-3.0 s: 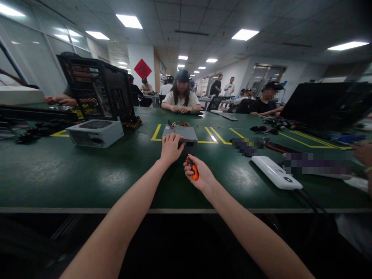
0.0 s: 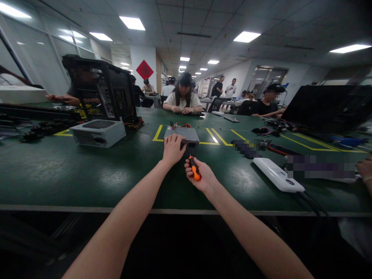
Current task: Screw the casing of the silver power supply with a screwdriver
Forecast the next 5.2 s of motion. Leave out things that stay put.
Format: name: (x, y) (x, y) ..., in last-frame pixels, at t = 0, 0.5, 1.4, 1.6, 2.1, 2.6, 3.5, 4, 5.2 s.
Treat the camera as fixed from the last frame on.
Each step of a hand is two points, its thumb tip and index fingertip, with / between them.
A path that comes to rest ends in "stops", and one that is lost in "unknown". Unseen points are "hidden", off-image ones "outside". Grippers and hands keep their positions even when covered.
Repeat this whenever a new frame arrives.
orange and black screwdriver: (194, 167) (194, 167) (203, 172) (203, 172) (195, 168) (194, 166) (195, 158) (196, 154) (200, 163)
left hand: (184, 145)/(184, 139) (185, 145)/(184, 139) (186, 157)/(184, 157) (187, 159)/(184, 159) (186, 157)/(185, 159) (185, 156)/(184, 157) (184, 156)/(184, 153) (186, 155)/(188, 147) (186, 153)/(186, 152)
right hand: (194, 158)/(189, 160) (192, 157)/(190, 161) (203, 165)/(199, 166) (202, 165)/(198, 167) (194, 160)/(190, 163) (194, 160)/(190, 162) (201, 158)/(192, 157) (202, 161)/(196, 158) (202, 166)/(197, 162)

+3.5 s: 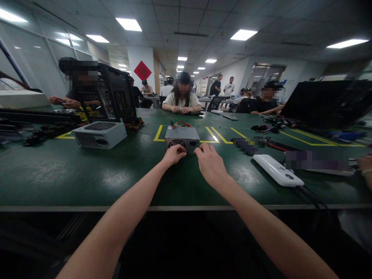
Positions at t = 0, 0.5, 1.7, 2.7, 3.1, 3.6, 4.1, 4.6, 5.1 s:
orange and black screwdriver: (197, 156) (197, 152) (202, 161) (203, 162) (204, 162) (203, 162) (203, 162) (203, 160) (202, 159)
left hand: (185, 154)/(185, 152) (188, 154)/(189, 146) (187, 152)/(187, 151) (185, 148)/(186, 149) (185, 148)/(186, 149) (185, 149)/(187, 149) (186, 149)/(186, 150) (187, 146)/(189, 147) (189, 145)/(191, 146)
right hand: (202, 156)/(194, 155) (203, 159)/(197, 156) (204, 163)/(199, 160) (205, 165)/(201, 161) (206, 166)/(201, 161) (205, 166)/(200, 163) (205, 166)/(199, 162) (205, 164)/(201, 160) (204, 162)/(200, 158)

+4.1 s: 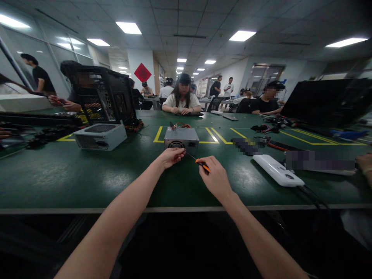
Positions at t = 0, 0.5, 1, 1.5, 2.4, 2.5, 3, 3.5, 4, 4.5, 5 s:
orange and black screwdriver: (201, 163) (202, 161) (201, 160) (200, 159) (197, 160) (197, 161) (197, 167) stops
left hand: (184, 150)/(184, 151) (186, 147)/(188, 148) (188, 146)/(190, 147) (187, 147)/(190, 148) (190, 151)/(192, 149) (190, 150)/(192, 149) (190, 149)/(192, 149) (191, 150)/(192, 152) (180, 145)/(184, 142) (181, 149)/(185, 148) (181, 149)/(186, 147)
right hand: (203, 167)/(198, 163) (204, 165)/(199, 161) (203, 163)/(199, 159) (202, 162)/(199, 158) (200, 167)/(198, 159) (197, 166)/(197, 161) (194, 162)/(195, 162) (192, 159)/(191, 161) (193, 160)/(189, 161) (193, 159)/(189, 161) (192, 159)/(193, 161)

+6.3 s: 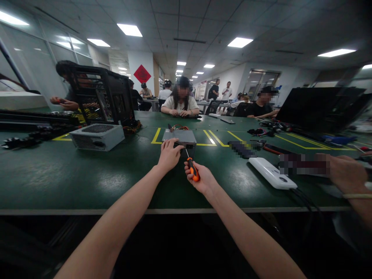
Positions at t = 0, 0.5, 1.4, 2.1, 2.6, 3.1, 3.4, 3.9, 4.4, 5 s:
orange and black screwdriver: (192, 167) (193, 167) (193, 168) (203, 173) (204, 175) (204, 176) (202, 176) (195, 177) (195, 173) (195, 174)
left hand: (178, 151)/(184, 148) (179, 151)/(184, 148) (178, 151)/(185, 147) (184, 158)/(187, 156) (184, 159)/(184, 159) (184, 161)/(185, 163) (188, 156)/(188, 157) (185, 146)/(187, 147) (186, 148)/(187, 149) (188, 149)/(190, 152)
right hand: (193, 163)/(188, 163) (192, 162)/(190, 163) (192, 162)/(187, 163) (204, 168)/(199, 169) (205, 168)/(200, 169) (204, 168)/(199, 170) (202, 169)/(197, 171) (192, 171)/(190, 174) (193, 178)/(198, 169) (196, 172)/(198, 170)

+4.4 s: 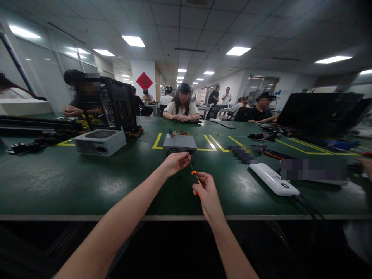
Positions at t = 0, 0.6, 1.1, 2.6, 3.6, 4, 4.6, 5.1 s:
orange and black screwdriver: (196, 178) (196, 179) (201, 177) (202, 174) (205, 165) (196, 159) (201, 161) (200, 159)
left hand: (187, 154)/(188, 154) (188, 155)/(190, 157) (189, 159)/(190, 156) (189, 161)/(191, 156) (183, 155)/(185, 146) stops
right hand: (193, 183)/(199, 175) (196, 178)/(198, 175) (200, 173)/(203, 172) (202, 172)/(203, 169) (204, 169)/(207, 163) (196, 163)/(196, 160) (200, 166)/(198, 160) (202, 165)/(199, 159)

